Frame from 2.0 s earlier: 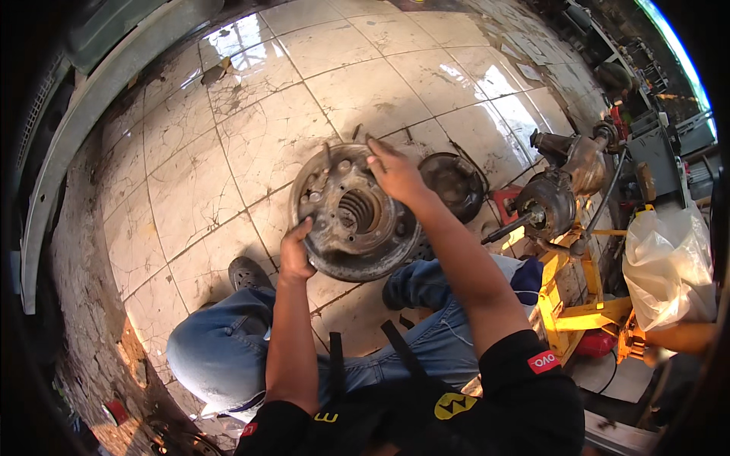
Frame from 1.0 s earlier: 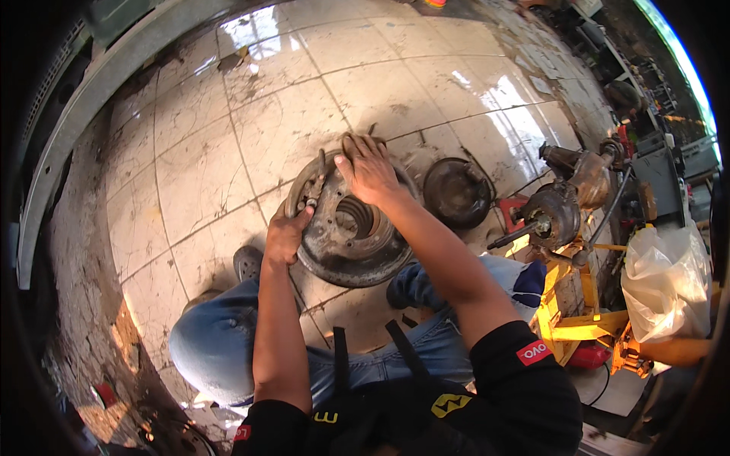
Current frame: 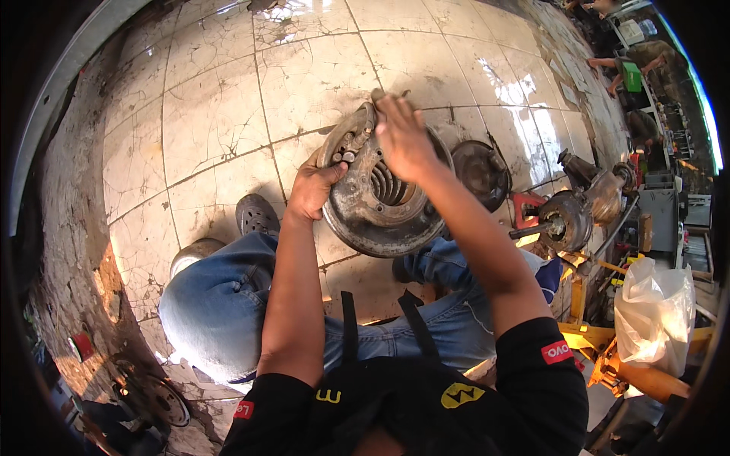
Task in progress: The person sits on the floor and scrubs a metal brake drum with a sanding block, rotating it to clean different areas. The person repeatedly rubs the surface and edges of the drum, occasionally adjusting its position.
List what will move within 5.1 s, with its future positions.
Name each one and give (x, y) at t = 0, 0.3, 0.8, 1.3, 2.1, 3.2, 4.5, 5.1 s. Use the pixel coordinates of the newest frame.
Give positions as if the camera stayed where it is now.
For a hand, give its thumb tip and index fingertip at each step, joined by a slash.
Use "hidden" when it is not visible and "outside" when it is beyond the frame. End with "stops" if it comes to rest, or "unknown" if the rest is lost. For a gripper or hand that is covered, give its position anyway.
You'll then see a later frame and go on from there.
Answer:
round metal brake drum backing plate: (386, 182) (386, 181) (386, 183) (387, 182) (392, 181) (397, 181) stops
round brown sandpaper piece: (388, 103) (385, 100) (388, 106) (391, 102) (410, 106) (407, 106) (424, 118) (433, 118)
left hand: (347, 160)/(346, 145) (347, 162)/(345, 146) (349, 162)/(348, 143) (350, 160)/(349, 141) (354, 159)/(352, 140) stops
right hand: (383, 123)/(389, 101) (375, 127)/(381, 103) (385, 132)/(387, 109) (391, 132)/(393, 109) (409, 131)/(402, 97) (391, 127)/(397, 100) (423, 139)/(434, 115) (427, 130)/(441, 110)

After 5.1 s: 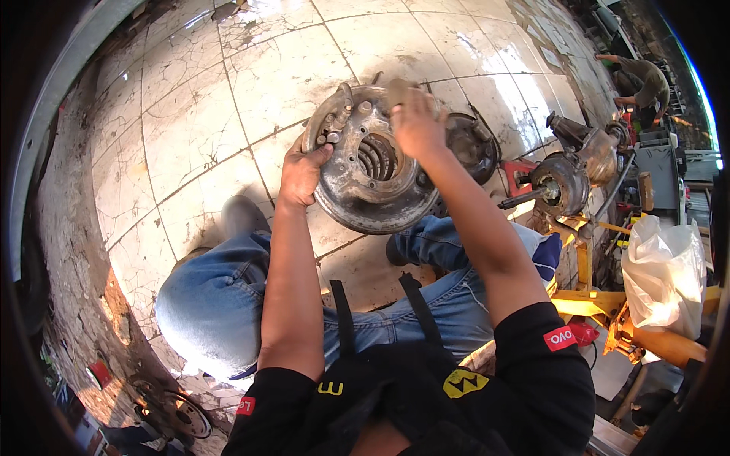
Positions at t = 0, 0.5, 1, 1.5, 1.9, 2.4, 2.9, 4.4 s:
round brown sandpaper piece: (404, 95) (408, 97) (403, 92) (400, 85) (396, 87) (402, 97) (412, 97) (419, 108)
right hand: (398, 108)/(411, 86) (413, 108)/(424, 100) (399, 90)/(400, 92) (393, 79)/(406, 90) (394, 81)/(402, 96) (403, 92)/(408, 99) (401, 104)/(415, 93) (395, 128)/(399, 103)

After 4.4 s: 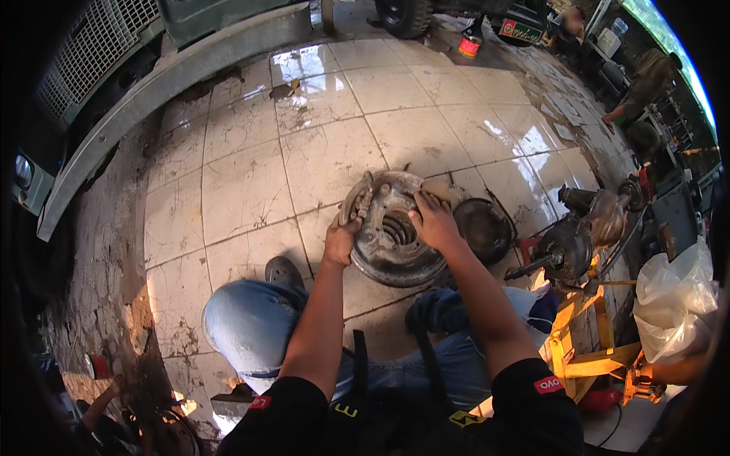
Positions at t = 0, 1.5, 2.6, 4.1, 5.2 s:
round brown sandpaper piece: (435, 194) (387, 208) (401, 201) (401, 197) (407, 194)
right hand: (415, 211)/(419, 190) (384, 220)/(397, 195) (389, 210)/(405, 192) (394, 212)/(403, 191) (398, 209)/(403, 195)

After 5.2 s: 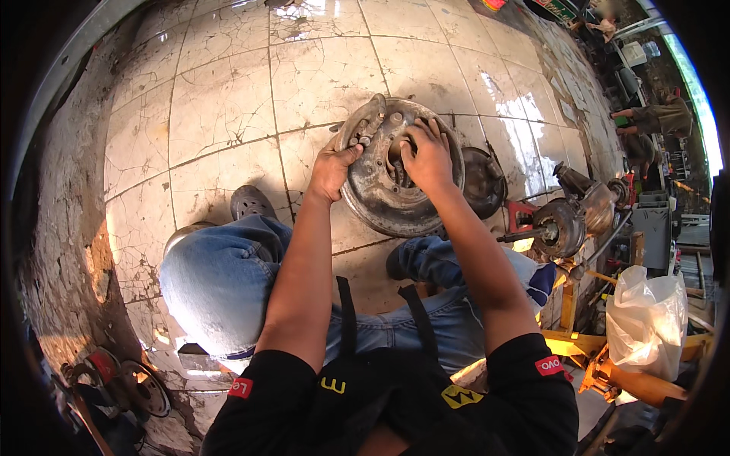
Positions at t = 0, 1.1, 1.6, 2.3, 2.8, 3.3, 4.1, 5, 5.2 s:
round brown sandpaper piece: (417, 128) (423, 129) (413, 131) (413, 129) (417, 128) (420, 128) (460, 151) (449, 160) (446, 158)
left hand: (362, 144)/(362, 133) (364, 145)/(363, 131) (361, 147)/(360, 132) (365, 145)/(364, 133) (363, 146)/(362, 132) (362, 146)/(361, 132) (358, 139)/(361, 139) (356, 140)/(359, 141) (349, 143)/(345, 137)
right hand: (406, 142)/(413, 128) (407, 153)/(412, 132) (400, 151)/(404, 133) (404, 144)/(409, 132) (401, 145)/(407, 133) (401, 149)/(405, 136) (481, 152)/(472, 155) (472, 162)/(463, 165) (470, 161)/(462, 162)

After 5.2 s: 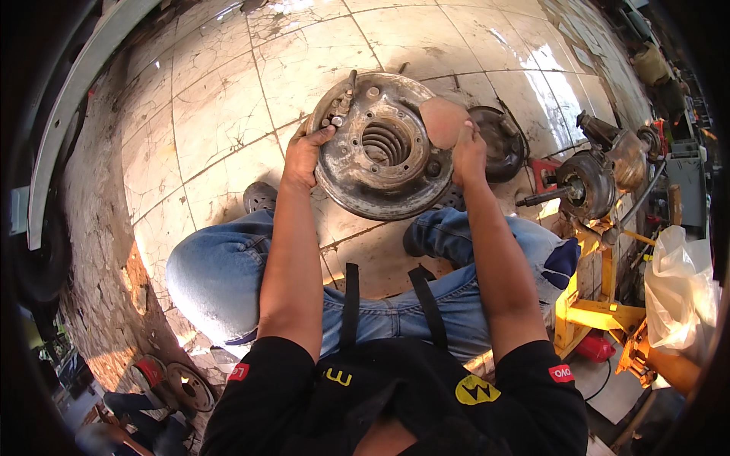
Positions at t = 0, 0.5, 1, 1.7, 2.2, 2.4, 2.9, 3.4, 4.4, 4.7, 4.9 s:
round brown sandpaper piece: (445, 122) (440, 122) (444, 119) (453, 106) (416, 118) (409, 139) (427, 137) (402, 148) (413, 137) (415, 139) (423, 129)
left hand: (333, 126)/(332, 119) (320, 129)/(315, 128) (322, 133)/(328, 129) (328, 147)/(339, 143) (337, 145)/(343, 140) (337, 146)/(342, 142) (338, 145)/(342, 141) (332, 146)/(340, 139) (328, 146)/(339, 140) (331, 147)/(340, 135) (333, 148)/(341, 131)
right hand: (470, 121)/(465, 123) (465, 122)/(458, 119) (468, 121)/(462, 119) (459, 105)/(457, 93) (404, 141)/(413, 117) (404, 169)/(405, 144) (411, 178)/(412, 153) (398, 184)/(401, 160) (402, 180)/(401, 156) (403, 179)/(404, 154) (406, 161)/(411, 137)

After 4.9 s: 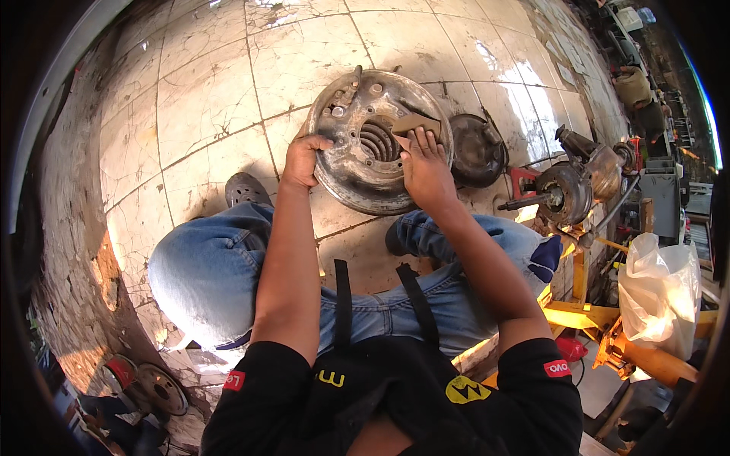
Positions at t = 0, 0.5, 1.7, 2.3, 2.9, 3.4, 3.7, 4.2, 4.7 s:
round brown sandpaper piece: (415, 130) (382, 110) (396, 103) (395, 105) (384, 94) (382, 99) (374, 111) (372, 103) (371, 111)
right hand: (397, 159)/(403, 137) (379, 135)/(386, 113) (378, 120)/(384, 102) (394, 113)/(392, 103) (375, 103)/(380, 88) (380, 86)/(382, 85) (369, 94)/(374, 90) (364, 121)/(369, 105) (391, 134)/(380, 103)

